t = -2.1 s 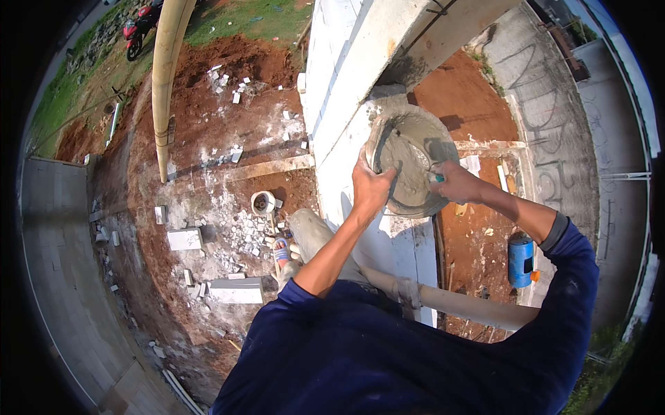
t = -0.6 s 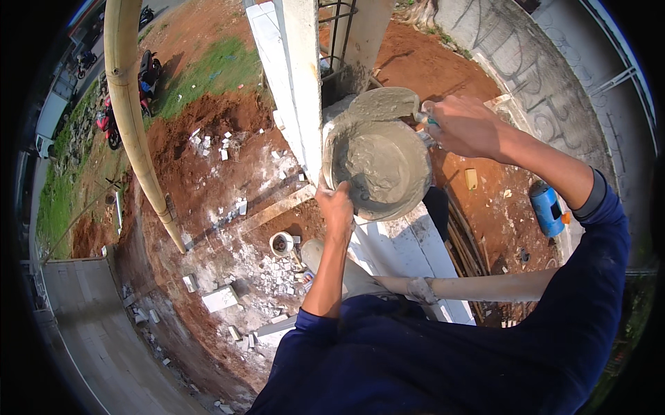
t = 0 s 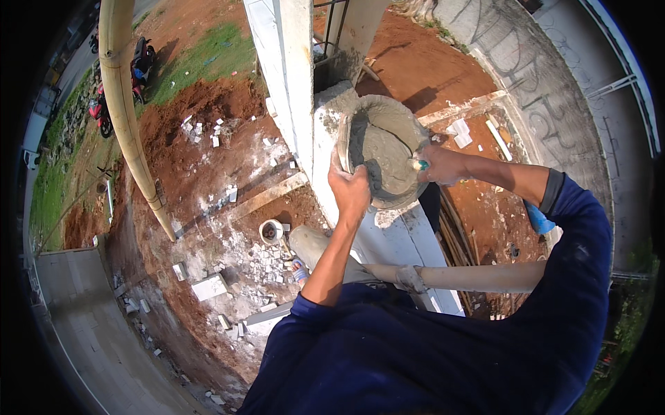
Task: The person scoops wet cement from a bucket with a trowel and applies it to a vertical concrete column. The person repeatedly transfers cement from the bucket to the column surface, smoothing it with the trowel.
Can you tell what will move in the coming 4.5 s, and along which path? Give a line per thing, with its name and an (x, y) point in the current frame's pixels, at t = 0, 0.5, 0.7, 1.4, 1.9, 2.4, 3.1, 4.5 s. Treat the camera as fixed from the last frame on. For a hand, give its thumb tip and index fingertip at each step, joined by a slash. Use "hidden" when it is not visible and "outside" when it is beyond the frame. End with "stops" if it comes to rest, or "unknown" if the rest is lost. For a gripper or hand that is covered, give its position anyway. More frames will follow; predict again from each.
cement-coated bucket: (384, 151) (372, 151) (370, 153) (371, 153) (378, 152) (390, 155) (387, 152) (370, 154)
green-handled trowel: (398, 148) (382, 164) (382, 155) (359, 26) (389, 117) (398, 155) (401, 166) (362, 27)
left hand: (362, 165)/(347, 139) (333, 150)/(332, 143) (330, 152)/(326, 146) (336, 156)/(328, 146) (353, 169)/(340, 147) (367, 171)/(353, 147) (357, 153)/(349, 143) (333, 160)/(324, 149)
right hand: (422, 180)/(418, 170) (409, 186)/(410, 182) (415, 174)/(413, 172) (371, 54)/(382, 61) (430, 136)/(428, 127) (422, 185)/(421, 179) (428, 186)/(432, 184) (386, 61)/(394, 62)

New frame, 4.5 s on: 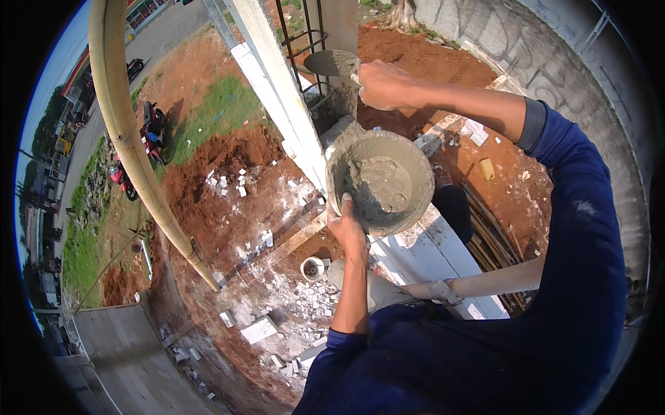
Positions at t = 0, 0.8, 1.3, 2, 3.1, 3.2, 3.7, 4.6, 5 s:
cement-coated bucket: (380, 183) (394, 184) (393, 180) (385, 185) (406, 181) (407, 181) (400, 179) (386, 180) (384, 179)
green-handled trowel: (337, 65) (402, 181) (404, 195) (379, 115) (428, 173) (429, 175) (406, 189) (384, 132) (327, 74)
left hand: (347, 197)/(338, 188) (371, 198)/(358, 182) (353, 192)/(355, 185) (344, 199)/(344, 194) (392, 193)/(371, 177) (391, 193)/(370, 177) (376, 187)/(364, 175) (345, 187)/(342, 182) (342, 188)/(340, 182)
right hand: (368, 92)/(376, 91) (431, 189)/(423, 179) (434, 208)/(431, 205) (408, 120)/(413, 126) (443, 172)/(440, 162) (443, 176)/(440, 165) (428, 209)/(430, 205) (418, 141)/(419, 145) (347, 95)/(356, 92)

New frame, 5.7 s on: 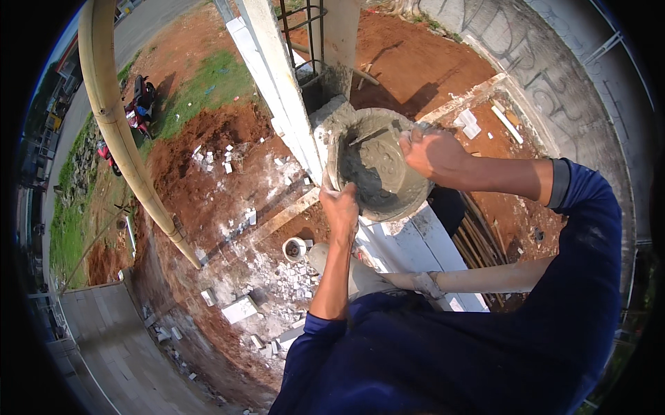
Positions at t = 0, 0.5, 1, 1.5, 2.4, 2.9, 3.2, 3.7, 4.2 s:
cement-coated bucket: (379, 164) (388, 170) (382, 167) (373, 167) (371, 162) (392, 173) (392, 172) (371, 166) (370, 166)
green-handled trowel: (376, 134) (395, 175) (387, 180) (377, 129) (370, 105) (401, 172) (390, 187) (381, 160) (330, 65)
left hand: (350, 183)/(339, 164) (360, 190)/(348, 166) (355, 179)/(342, 166) (337, 171)/(329, 164) (344, 182)/(333, 164) (367, 194)/(354, 167) (369, 197)/(353, 170) (346, 190)/(330, 166) (343, 186)/(331, 166)
right hand: (425, 156)/(417, 145) (424, 192)/(418, 179) (414, 198)/(417, 196) (413, 142)/(415, 143) (414, 120)/(418, 114) (430, 187)/(422, 176) (411, 208)/(408, 200) (415, 178)/(418, 176) (359, 78)/(365, 82)

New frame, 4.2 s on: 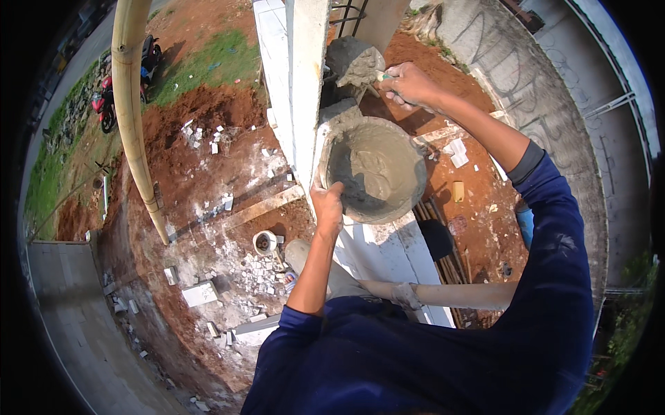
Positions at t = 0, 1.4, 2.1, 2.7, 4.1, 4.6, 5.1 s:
cement-coated bucket: (373, 170) (325, 223) (342, 209) (326, 222) (249, 268) (263, 263) (266, 255)
green-handled trowel: (362, 65) (334, 237) (345, 223) (358, 86) (357, 97) (367, 91) (273, 243)
left hand: (343, 184)/(335, 163) (315, 251)/(307, 201) (314, 240)/(305, 211) (301, 247)/(292, 221) (234, 303)/(228, 291) (246, 293)/(237, 284) (255, 286)/(244, 266)
right hand: (386, 85)/(389, 90) (344, 260)/(347, 253) (359, 249)/(358, 250) (358, 101)/(359, 107) (338, 118)/(340, 120) (332, 128)/(347, 120) (303, 273)/(307, 258)

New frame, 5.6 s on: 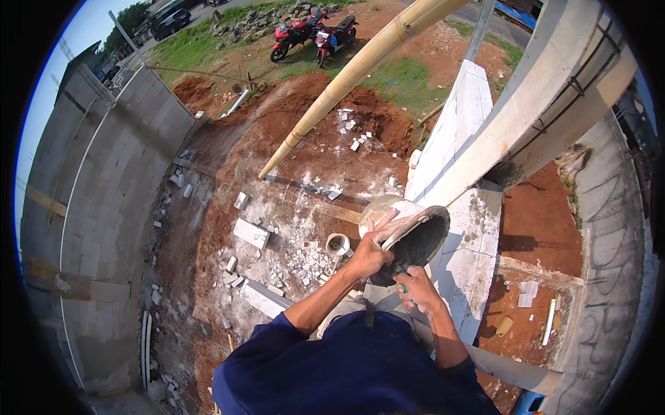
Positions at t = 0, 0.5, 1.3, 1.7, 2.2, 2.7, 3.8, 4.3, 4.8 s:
cement-coated bucket: (405, 241) (426, 232) (423, 249) (397, 248) (335, 243) (334, 247) (383, 224) (407, 231) (424, 233)
green-handled trowel: (401, 270) (417, 242) (523, 166) (516, 188) (470, 202) (492, 186) (404, 239) (423, 225) (407, 253)
left hand: (389, 259)/(406, 222) (396, 250)/(401, 215) (396, 254)/(402, 230) (367, 260)/(370, 239) (306, 256)/(308, 238) (306, 260)/(310, 246) (362, 243)/(362, 209) (386, 243)/(390, 205) (402, 247)/(419, 208)
right hand: (395, 276)/(400, 280) (422, 269)/(422, 271) (512, 179)/(511, 182) (491, 199)/(489, 200) (457, 197)/(454, 197) (487, 193)/(485, 195) (397, 268)/(405, 257) (415, 254)/(424, 244) (409, 266)/(407, 269)

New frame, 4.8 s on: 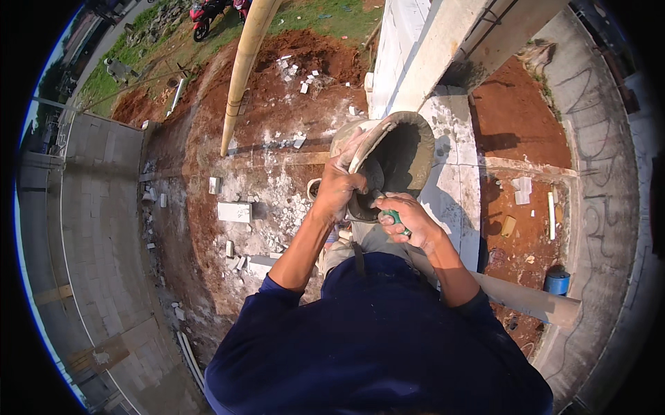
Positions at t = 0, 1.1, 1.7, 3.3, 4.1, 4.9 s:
cement-coated bucket: (384, 164) (383, 176) (376, 162) (398, 152) (305, 218) (277, 144)
green-handled trowel: (374, 190) (477, 60) (392, 171) (392, 171) (497, 68) (487, 125)
left hand: (364, 187)/(371, 138) (350, 195)/(348, 167) (344, 185)/(342, 145) (376, 140)/(377, 122) (295, 231)/(293, 230) (282, 165)/(275, 164)
right hand: (380, 203)/(379, 207) (464, 79)/(465, 82) (391, 201)/(398, 194) (404, 202)/(406, 210) (466, 91)/(469, 95) (468, 143)/(479, 149)

